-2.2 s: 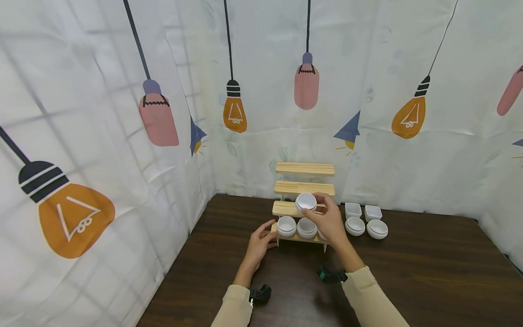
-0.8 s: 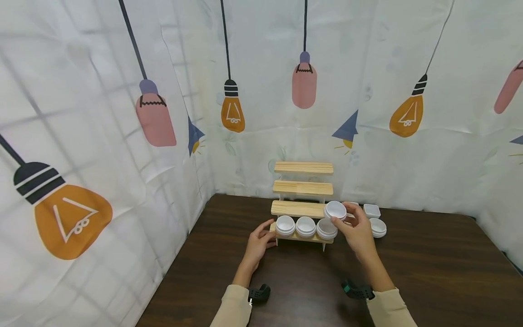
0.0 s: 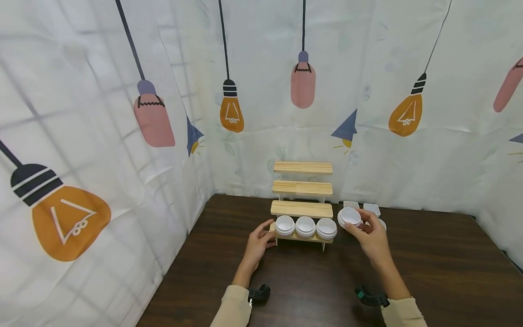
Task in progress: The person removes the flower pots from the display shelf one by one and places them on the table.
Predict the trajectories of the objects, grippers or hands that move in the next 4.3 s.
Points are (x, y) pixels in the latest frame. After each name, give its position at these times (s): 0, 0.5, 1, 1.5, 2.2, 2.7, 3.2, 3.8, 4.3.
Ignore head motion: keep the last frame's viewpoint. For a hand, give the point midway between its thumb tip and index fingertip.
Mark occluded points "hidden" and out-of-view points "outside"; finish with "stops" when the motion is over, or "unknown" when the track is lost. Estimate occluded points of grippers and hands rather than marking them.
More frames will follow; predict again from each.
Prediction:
round white flower pot: (349, 218) (352, 222) (355, 225) (356, 230) (354, 236) (356, 238) stops
right hand: (344, 219) (348, 223) (350, 225) (352, 230) (350, 235) (351, 239) stops

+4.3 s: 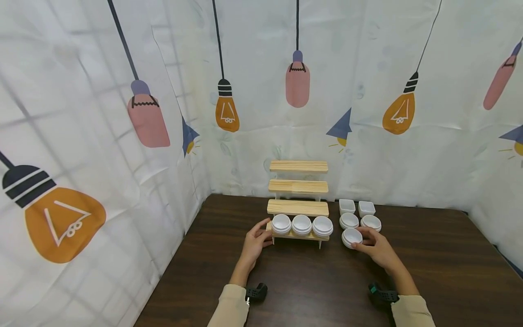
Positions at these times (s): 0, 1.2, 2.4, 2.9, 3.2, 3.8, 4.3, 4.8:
right hand: (348, 239) (349, 239) (341, 226) (325, 228) (322, 227) (316, 226) (316, 228) (317, 231)

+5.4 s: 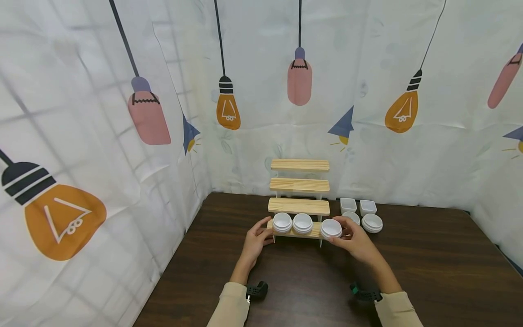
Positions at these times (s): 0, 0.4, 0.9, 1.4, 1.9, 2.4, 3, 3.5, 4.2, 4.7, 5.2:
round white flower pot: (331, 229) (338, 227) (350, 224) (358, 223) (364, 223) (369, 226) (373, 230) (375, 233) (375, 237) stops
right hand: (325, 231) (332, 229) (345, 225) (353, 223) (359, 224) (363, 226) (368, 230) (370, 233) (371, 239) stops

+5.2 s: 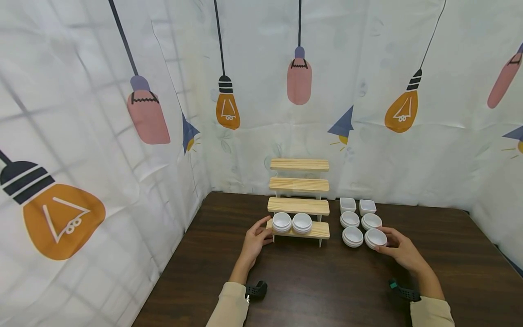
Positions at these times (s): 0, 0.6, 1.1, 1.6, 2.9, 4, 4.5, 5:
right hand: (371, 240) (372, 240) (372, 240) (373, 239) (359, 227) (327, 228) (315, 230) (309, 228)

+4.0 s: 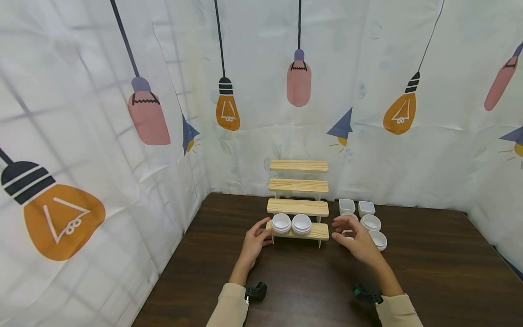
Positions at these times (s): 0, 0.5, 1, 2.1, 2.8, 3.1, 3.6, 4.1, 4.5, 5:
round white flower pot: (301, 224) (301, 224) (301, 224) (301, 224) (301, 224) (302, 224) (304, 223) (307, 221) (309, 220) (311, 218)
right hand: (327, 229) (314, 231) (309, 229) (296, 227) (295, 225) (296, 225) (297, 226) (301, 223) (303, 220) (305, 218)

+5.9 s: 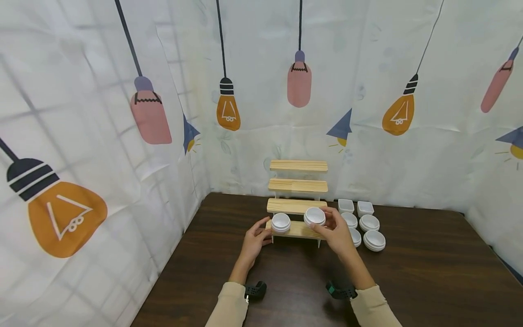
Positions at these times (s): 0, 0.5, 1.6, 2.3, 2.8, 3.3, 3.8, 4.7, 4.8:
round white flower pot: (315, 217) (317, 224) (338, 241) (345, 245) (346, 247) (351, 252) (354, 256) stops
right hand: (309, 218) (310, 226) (333, 243) (339, 247) (341, 249) (346, 254) (349, 258) stops

